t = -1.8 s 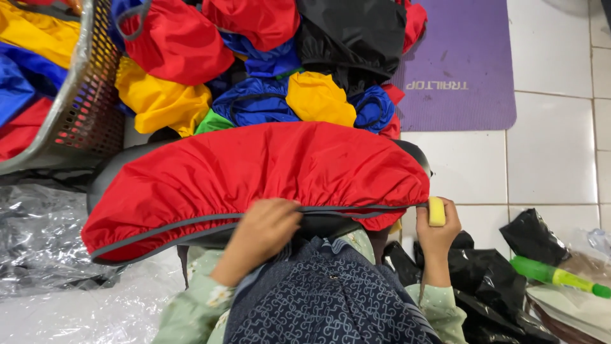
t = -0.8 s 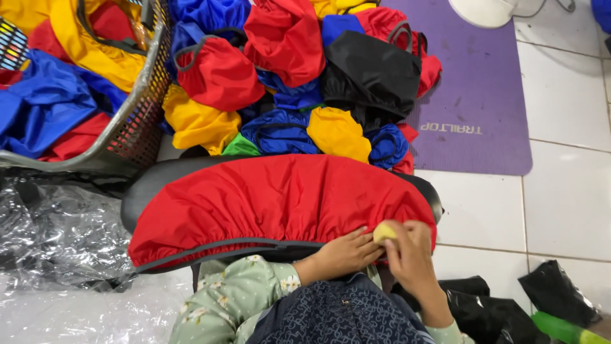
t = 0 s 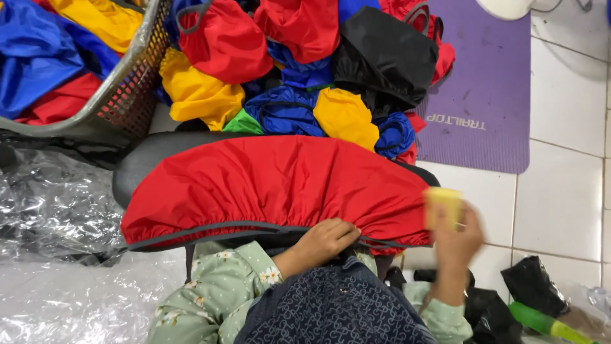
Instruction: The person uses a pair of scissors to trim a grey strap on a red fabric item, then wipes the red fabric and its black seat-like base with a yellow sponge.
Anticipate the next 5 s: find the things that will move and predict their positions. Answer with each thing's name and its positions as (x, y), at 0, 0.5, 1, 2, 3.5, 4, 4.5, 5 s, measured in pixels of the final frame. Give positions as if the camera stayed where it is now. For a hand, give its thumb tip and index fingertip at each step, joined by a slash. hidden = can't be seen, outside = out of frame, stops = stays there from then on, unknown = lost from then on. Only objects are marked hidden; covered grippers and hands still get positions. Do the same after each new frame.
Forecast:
red fabric cover with grey trim: (282, 186) (280, 188) (292, 185) (288, 189) (309, 195) (313, 186) (330, 194) (330, 209)
yellow sponge: (443, 207) (393, 198) (347, 205) (308, 218) (244, 190) (189, 159) (307, 225) (369, 232)
left hand: (356, 236)/(355, 235) (339, 239)/(339, 230) (335, 234)/(339, 231) (319, 243)/(315, 238) (306, 231)/(253, 234) (303, 240)/(252, 249) (308, 240)/(252, 248) (359, 275)/(362, 265)
right hand: (432, 206)/(451, 201) (388, 203)/(405, 192) (352, 207)/(363, 183) (310, 219)/(313, 202) (242, 190)/(244, 175) (194, 175)/(207, 170) (302, 215)/(309, 206) (368, 233)/(380, 230)

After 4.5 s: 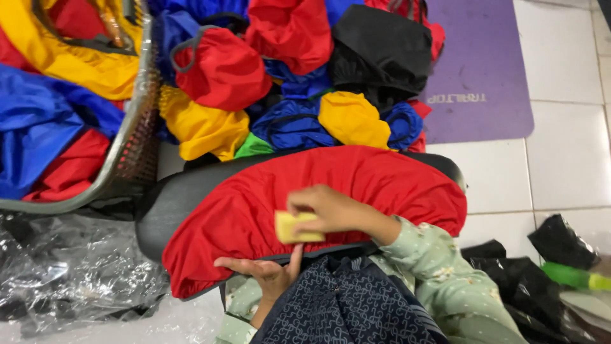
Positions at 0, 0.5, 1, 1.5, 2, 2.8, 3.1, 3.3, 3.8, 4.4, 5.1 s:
red fabric cover with grey trim: (315, 191) (317, 207) (319, 204) (296, 207) (279, 207) (269, 208) (266, 208) (265, 206) (273, 204) (267, 203) (299, 191)
yellow sponge: (298, 226) (362, 220) (398, 233) (451, 237) (405, 218) (364, 243) (390, 169) (349, 183) (317, 216) (315, 213) (334, 203)
left hand: (303, 241)/(245, 262) (359, 266)/(360, 255) (355, 249)/(360, 239) (369, 250)/(375, 238) (376, 256)/(382, 248) (350, 237)/(347, 226) (355, 250)/(347, 226) (354, 243)/(346, 225) (299, 253)/(293, 250) (167, 253)/(165, 266) (327, 234)/(313, 200)
right hand: (290, 218)/(296, 208) (361, 221)/(372, 217) (400, 237)/(409, 227) (464, 230)/(448, 218) (413, 223)/(411, 211) (365, 238)/(367, 229) (396, 169)/(399, 162) (352, 187)/(355, 180) (319, 216)/(309, 196) (317, 214)/(310, 198) (340, 192)/(335, 200)

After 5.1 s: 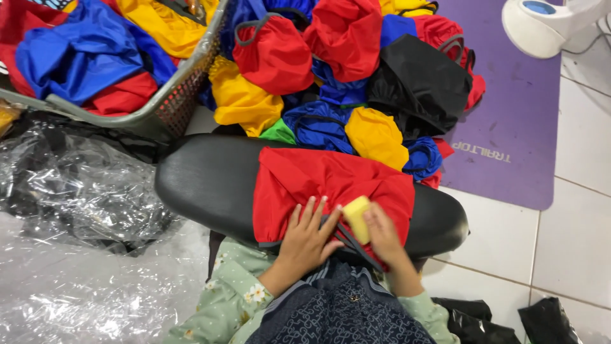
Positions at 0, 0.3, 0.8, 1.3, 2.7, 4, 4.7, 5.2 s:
red fabric cover with grey trim: (329, 196) (337, 195) (340, 202) (336, 206) (311, 203) (312, 213) (302, 213) (305, 209)
yellow sponge: (358, 218) (310, 209) (286, 196) (433, 196) (376, 213) (373, 232) (335, 170) (356, 194)
left hand: (345, 246)/(342, 209) (352, 265)/(345, 226) (355, 266)/(348, 225) (353, 268)/(341, 226) (322, 251)/(349, 251) (275, 227)/(286, 211) (262, 228)/(260, 208) (264, 224)/(250, 212)
right hand: (368, 210)/(359, 216) (323, 210)/(324, 202) (294, 191)/(299, 188) (433, 195)/(435, 187) (375, 214)/(376, 200) (376, 244)/(387, 230) (332, 172)/(340, 177) (352, 194)/(360, 203)

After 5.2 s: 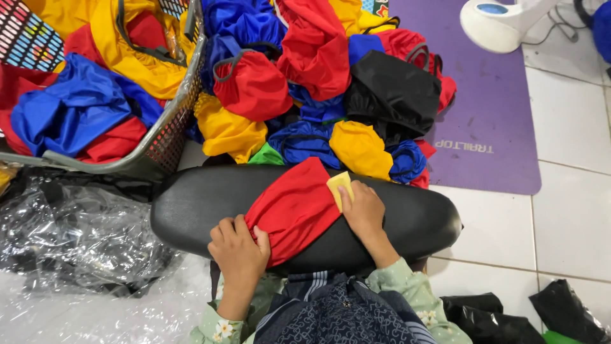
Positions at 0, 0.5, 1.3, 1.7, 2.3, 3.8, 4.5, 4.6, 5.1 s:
red fabric cover with grey trim: (294, 210) (299, 206) (327, 222) (334, 224) (335, 220) (317, 225) (323, 240) (325, 227) (328, 228)
yellow sponge: (341, 189) (379, 181) (358, 202) (383, 195) (398, 233) (398, 233) (398, 233) (398, 233) (389, 213)
left hand: (255, 229)/(241, 219) (269, 240)/(266, 225) (332, 275)/(332, 276) (333, 275)/(332, 277) (340, 281)/(341, 279) (325, 242)/(328, 219) (313, 235)/(325, 195) (325, 228)/(340, 199) (317, 252)/(326, 244)
right hand: (338, 191)/(347, 199) (379, 180)/(385, 190) (361, 208)/(368, 212) (381, 193)/(386, 199) (340, 269)/(323, 245) (312, 226)/(309, 203) (324, 237)/(323, 209) (333, 236)/(332, 221) (386, 207)/(399, 193)

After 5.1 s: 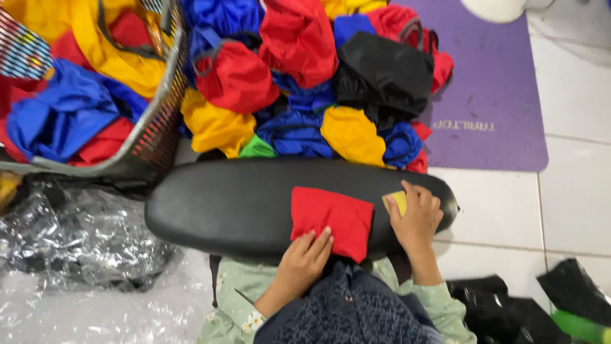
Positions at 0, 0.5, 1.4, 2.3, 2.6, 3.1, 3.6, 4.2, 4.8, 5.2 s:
red fabric cover with grey trim: (331, 222) (333, 223) (329, 226) (327, 220) (332, 213) (335, 210) (336, 210) (437, 208) (369, 258) (356, 233)
yellow sponge: (395, 204) (318, 226) (394, 223) (414, 229) stops
clear plastic bag: hidden hidden hidden hidden hidden hidden (70, 260) (273, 202) (287, 196) (279, 186)
left hand: (322, 246)/(331, 238) (330, 254)/(331, 253) (327, 254)/(328, 257) (144, 246)/(121, 247) (174, 248)/(133, 243) (209, 262)/(180, 238) (78, 261)/(77, 257) (328, 213)/(314, 183) (348, 238)/(330, 196) (347, 249)/(337, 210)
right hand: (391, 198)/(404, 182) (317, 225)/(318, 214) (390, 217)/(393, 218) (313, 265)/(318, 216) (328, 255)/(321, 213) (338, 232)/(325, 204) (344, 228)/(340, 208) (433, 220)/(454, 191) (367, 252)/(363, 232) (361, 230)/(370, 214)

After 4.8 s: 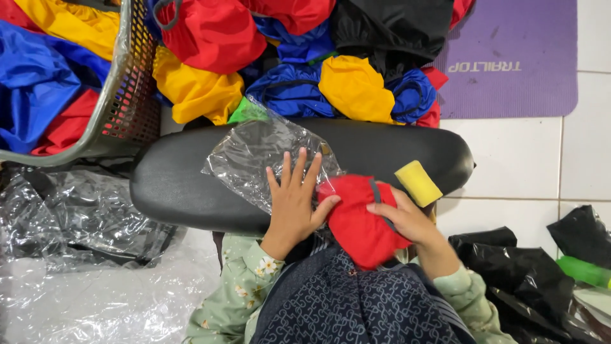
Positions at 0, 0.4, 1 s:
red fabric cover with grey trim: (365, 218) (351, 192) (340, 175)
clear plastic bag: (270, 158) (261, 147) (273, 127)
left hand: (341, 199)/(319, 154) (341, 210)/(328, 169) (319, 197)/(312, 179)
right hand: (363, 212)/(358, 190) (356, 188)/(366, 169) (344, 176)/(376, 150)

